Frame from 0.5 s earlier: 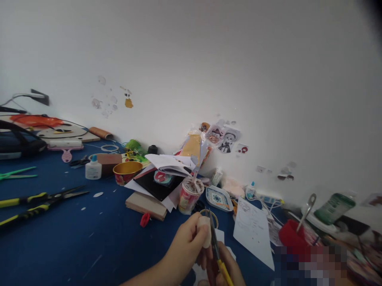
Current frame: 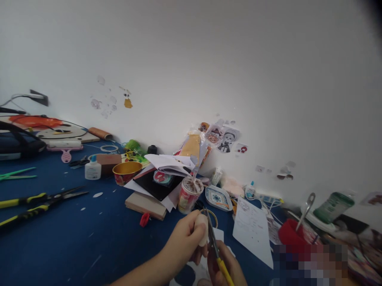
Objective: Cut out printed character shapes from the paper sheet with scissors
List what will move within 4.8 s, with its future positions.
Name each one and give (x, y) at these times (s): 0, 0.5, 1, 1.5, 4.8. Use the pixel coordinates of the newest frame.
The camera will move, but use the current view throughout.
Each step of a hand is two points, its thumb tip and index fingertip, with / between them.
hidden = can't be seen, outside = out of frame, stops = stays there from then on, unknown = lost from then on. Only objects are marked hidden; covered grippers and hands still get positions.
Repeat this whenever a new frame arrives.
small oval paper cutout: (202, 229) (202, 227) (201, 227) (200, 225) (198, 215)
left hand: (209, 222)/(205, 231) (206, 227)/(204, 230) (205, 227)/(203, 229) (207, 223)/(203, 227) (202, 217)/(196, 221)

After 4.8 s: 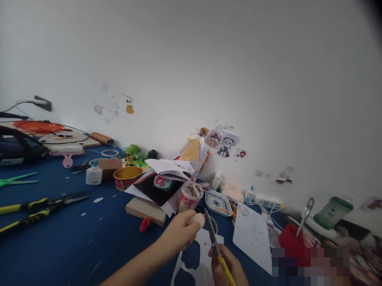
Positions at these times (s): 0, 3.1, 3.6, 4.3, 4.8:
scissors with red and yellow handles: (217, 249) hidden (217, 252) (219, 249) (237, 241)
small oval paper cutout: (198, 220) (202, 227) (201, 226) (203, 216) (216, 256)
left hand: (202, 222)/(196, 226) (212, 228)/(207, 232) (211, 229)/(207, 232) (206, 220)/(200, 226) (211, 258)/(209, 262)

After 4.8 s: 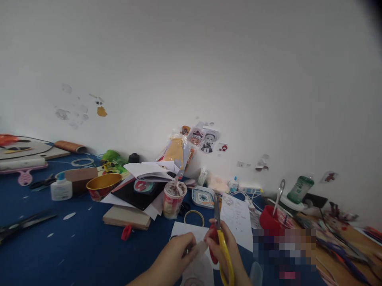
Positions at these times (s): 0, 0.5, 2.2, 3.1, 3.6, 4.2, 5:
scissors with red and yellow handles: (218, 230) (213, 242) hidden (222, 227) (229, 224) (242, 222) (238, 222)
paper sheet with printed characters and holes: (196, 267) (196, 267) (199, 210) (197, 240) (194, 252) (192, 245) (191, 212)
left hand: (195, 252)/(193, 256) (196, 250)/(200, 252) (178, 205)/(174, 208) (183, 212)/(182, 221) (190, 231)/(195, 254) (186, 249)/(185, 255) (184, 213)/(182, 217)
right hand: (206, 236)/(210, 223) (211, 243)/(206, 228) unknown

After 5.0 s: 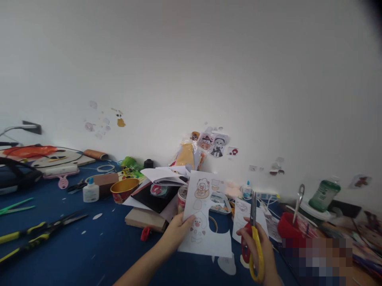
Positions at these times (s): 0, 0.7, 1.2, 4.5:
scissors with red and yellow handles: (253, 227) (240, 227) (236, 231) (231, 245)
left hand: (198, 216)/(196, 221) (200, 219)/(198, 224) (199, 216)/(198, 222) (190, 207)/(189, 212)
right hand: (240, 226)/(245, 216) (233, 230)/(232, 222) (233, 230)/(230, 224) (225, 254)/(220, 245)

